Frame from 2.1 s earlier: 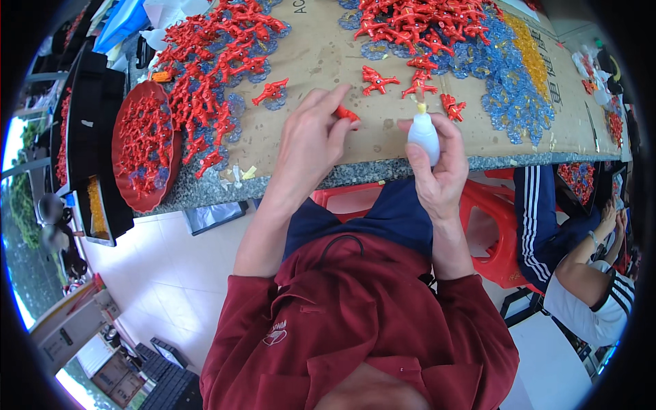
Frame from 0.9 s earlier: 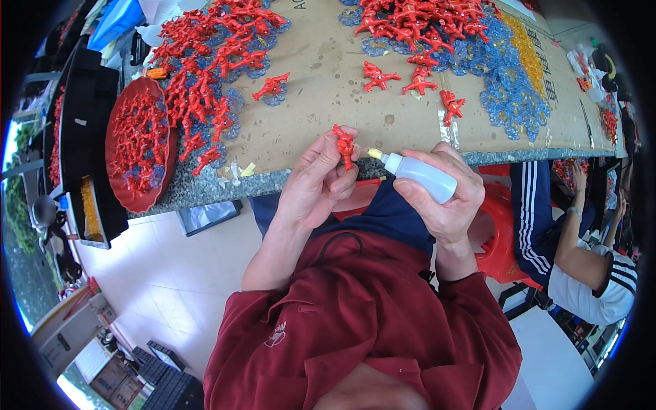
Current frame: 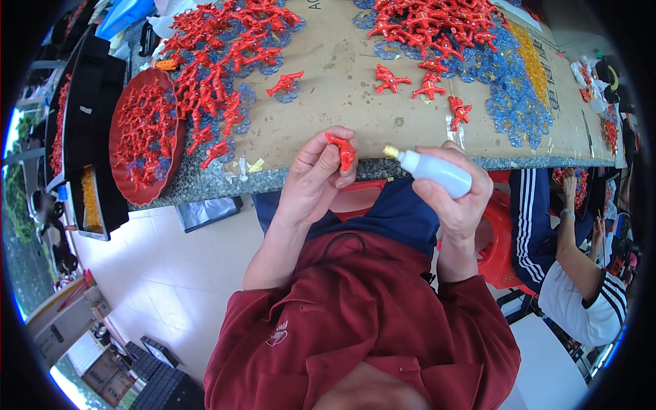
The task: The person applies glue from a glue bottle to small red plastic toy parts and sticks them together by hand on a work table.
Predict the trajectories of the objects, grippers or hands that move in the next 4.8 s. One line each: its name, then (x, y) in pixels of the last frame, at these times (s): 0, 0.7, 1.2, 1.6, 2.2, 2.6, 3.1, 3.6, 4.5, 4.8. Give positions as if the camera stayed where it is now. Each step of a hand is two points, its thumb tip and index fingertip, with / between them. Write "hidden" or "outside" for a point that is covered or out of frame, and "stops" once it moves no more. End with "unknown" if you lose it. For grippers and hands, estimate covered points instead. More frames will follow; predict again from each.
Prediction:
white glue bottle with yellow nozzle: (438, 173) (428, 184) (353, 114) stops
red plastic toy figure: (343, 151) (340, 148) (321, 153) (341, 163) (362, 171) (363, 171) (361, 169) (382, 171) (376, 176) (374, 180)
translucent blue toy base: hidden hidden hidden hidden hidden (444, 110) (418, 127) (396, 158) (401, 186) (395, 194)
left hand: (330, 144)/(351, 130) (326, 143)/(343, 131) (309, 153)/(326, 139) (331, 160)/(348, 151) (356, 167)/(371, 161) (355, 167)/(372, 160) (355, 167)/(371, 158) (374, 169)/(388, 160) (371, 175)/(373, 164) (373, 185)/(373, 170)
right hand: (410, 183)/(424, 150) (402, 196)/(413, 165) (351, 129)/(357, 101) (440, 99)/(456, 78) (452, 79)/(467, 58) (449, 119)/(448, 100) (424, 136)/(431, 113) (406, 173)/(401, 148) (406, 189)/(404, 170) (395, 198)/(403, 180)

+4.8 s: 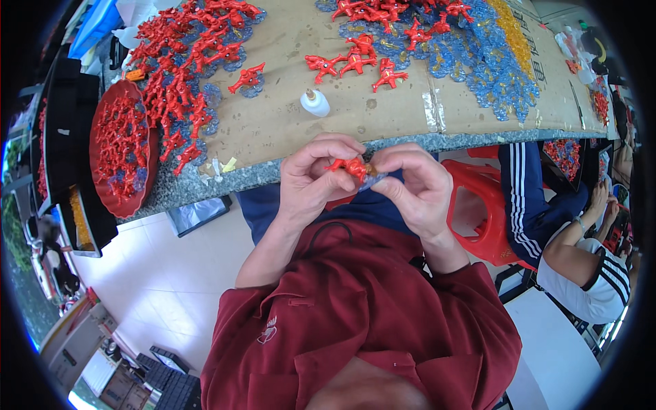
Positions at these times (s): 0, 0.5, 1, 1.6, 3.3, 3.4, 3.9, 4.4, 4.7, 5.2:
white glue bottle with yellow nozzle: (315, 102) (315, 102) (315, 102) (324, 100) (416, 172) (413, 172) (414, 165) (387, 120) (362, 107) (364, 98)
red plastic toy figure: (351, 167) (343, 183) (340, 186) (263, 102) stops
red plastic toy figure: (324, 67) (324, 67) (324, 67) (324, 67) (321, 135) (322, 135) (323, 137) (315, 151) (339, 175) (316, 159)
translucent blue toy base: (372, 180) (360, 198) (355, 202) hidden (266, 110) stops
left hand: (349, 173)/(347, 157) (344, 192)/(342, 181) (345, 194)/(345, 181) (276, 104)/(275, 70) (304, 140)/(308, 125) (308, 142)/(308, 125) (310, 144)/(308, 126) (311, 160)/(307, 144) (335, 193)/(340, 190) (325, 186)/(324, 179)
right hand: (374, 184)/(380, 165) (362, 200)/(371, 186) (358, 201)/(364, 188) (327, 116)/(334, 83) (389, 183)/(402, 147) (387, 182)/(400, 148) (389, 173)/(401, 144) (374, 129)/(385, 99) (362, 121)/(371, 95) (384, 145)/(389, 129)

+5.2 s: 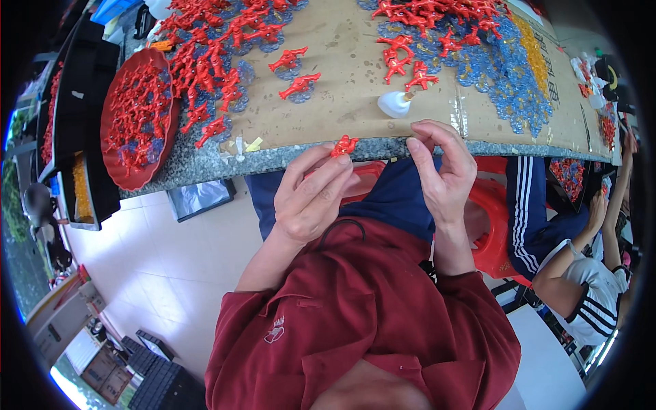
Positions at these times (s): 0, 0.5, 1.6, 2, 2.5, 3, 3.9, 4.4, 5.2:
white glue bottle with yellow nozzle: (395, 104) (395, 104) (395, 104) (395, 104) (395, 104) (395, 104) (395, 104) (366, 82) (352, 91)
red plastic toy figure: (344, 148) (330, 153) (283, 157) (232, 172) (195, 171) (255, 178) (278, 167) (298, 158) (336, 158)
crumpled white tissue: hidden hidden hidden hidden hidden (295, 145) (346, 7) (346, 7) (334, 13)
left hand: (350, 176)/(352, 168) (328, 164)/(313, 152) (283, 171)/(272, 157) (234, 186)/(221, 176) (199, 187)/(181, 184) (257, 191)/(237, 182) (276, 182)/(264, 167) (294, 173)/(287, 156) (327, 166)/(327, 152)
right hand: (411, 142)/(418, 127) (406, 148)/(408, 136) (413, 112)/(413, 95) (155, 20)/(162, 14) (106, 30)/(116, 17) (280, 172)/(246, 167) (335, 41)/(351, 11) (352, 94)/(372, 75) (350, 14)/(342, 4)

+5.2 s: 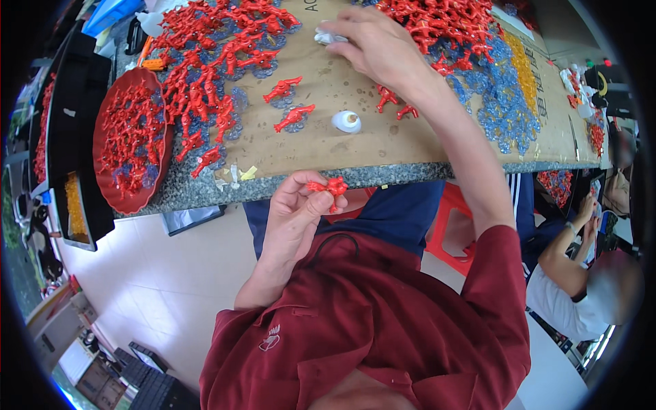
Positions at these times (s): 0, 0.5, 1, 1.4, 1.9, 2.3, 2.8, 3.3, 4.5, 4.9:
red plastic toy figure: (330, 187) (307, 180) (306, 181) (320, 181) (357, 179) (358, 181) (368, 178) (374, 192) (379, 202) (378, 202)
crumpled white tissue: (328, 37) (346, 86) (345, 74) (310, 33) stops
translucent blue toy base: hidden hidden hidden hidden hidden (423, 103) (427, 98) (388, 169) (393, 206) (390, 209)
left hand: (322, 195)/(321, 181) (307, 189)/(306, 178) (305, 191)/(303, 178) (313, 190)/(311, 177) (341, 186)/(342, 173) (340, 187)/(341, 174) (351, 181)/(353, 166) (350, 192)/(365, 178) (365, 201)/(367, 191) (365, 203)/(368, 191)
right hand: (344, 39)/(337, 29) (368, 98)/(348, 97) (365, 87)/(357, 85) (428, 88)/(425, 73) (423, 124)/(430, 102) (432, 112)/(434, 99) (434, 106)/(432, 89) (393, 180)/(388, 153) (394, 210)/(391, 190) (390, 213)/(390, 194)

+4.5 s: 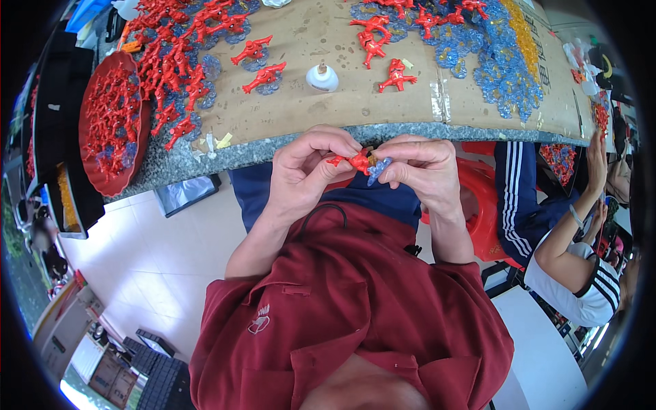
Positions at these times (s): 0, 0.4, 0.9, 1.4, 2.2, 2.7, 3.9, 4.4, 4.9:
white glue bottle with yellow nozzle: (322, 78) (322, 78) (322, 78) (322, 78) (322, 78) (359, 89) (416, 105) (434, 140) (415, 152)
red plastic toy figure: (355, 161) (354, 161) (344, 173) (345, 179) (285, 140) (229, 89) stops
red plastic toy figure: (397, 76) (397, 76) (397, 76) (397, 76) (397, 76) (397, 76) (380, 135) (327, 119) (327, 117)
translucent blue toy base: (378, 169) (374, 172) (354, 195) (360, 198) (304, 136) hidden (232, 97) stops
left hand: (346, 164)/(347, 153) (346, 166)/(348, 153) (338, 181)/(339, 175) (339, 177)/(348, 180) (288, 147)/(286, 133) (290, 111)/(284, 96) (376, 112)/(385, 106) (311, 115)/(328, 105) (309, 110)/(328, 104)
right hand: (380, 174)/(375, 151) (375, 178)/(374, 155) (361, 201)/(368, 183) (362, 202)/(365, 184) (355, 147)/(362, 118) (356, 102)/(369, 78) (392, 112)/(409, 88) (405, 144)/(428, 112) (392, 160)/(408, 128)

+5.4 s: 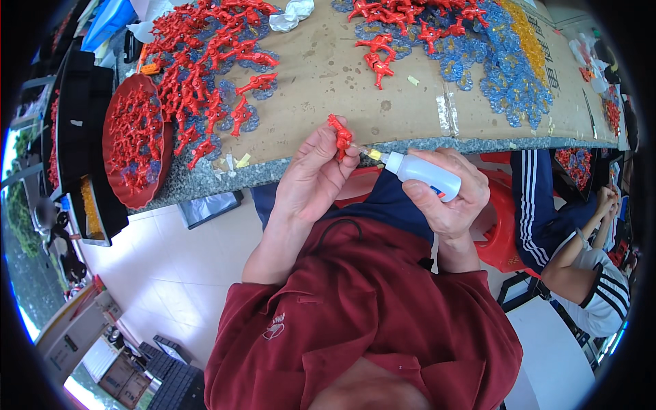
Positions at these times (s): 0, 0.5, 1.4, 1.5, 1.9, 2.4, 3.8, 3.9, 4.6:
white glue bottle with yellow nozzle: (424, 174) (422, 169) (367, 94) stops
red plastic toy figure: (341, 135) (341, 136) (343, 152) (354, 151) (391, 144) (384, 162) (373, 175) (371, 181) (374, 182)
translucent blue toy base: hidden hidden hidden hidden (423, 119) (415, 155) (390, 191) (386, 197) (391, 198)
left hand: (321, 133)/(342, 121) (321, 132)/(343, 121) (328, 152)/(339, 135) (339, 153)/(351, 138) (377, 147)/(388, 133) (377, 167)/(385, 149) (369, 185)/(369, 165) (367, 192)/(367, 175) (372, 188)/(375, 171)
right hand: (400, 183)/(416, 150) (401, 179)/(416, 148) (458, 87)/(471, 74) (464, 93)/(478, 81) (431, 130)/(435, 112) (422, 160)/(415, 141) (391, 192)/(399, 173) (385, 197)/(394, 181) (386, 200)/(392, 184)

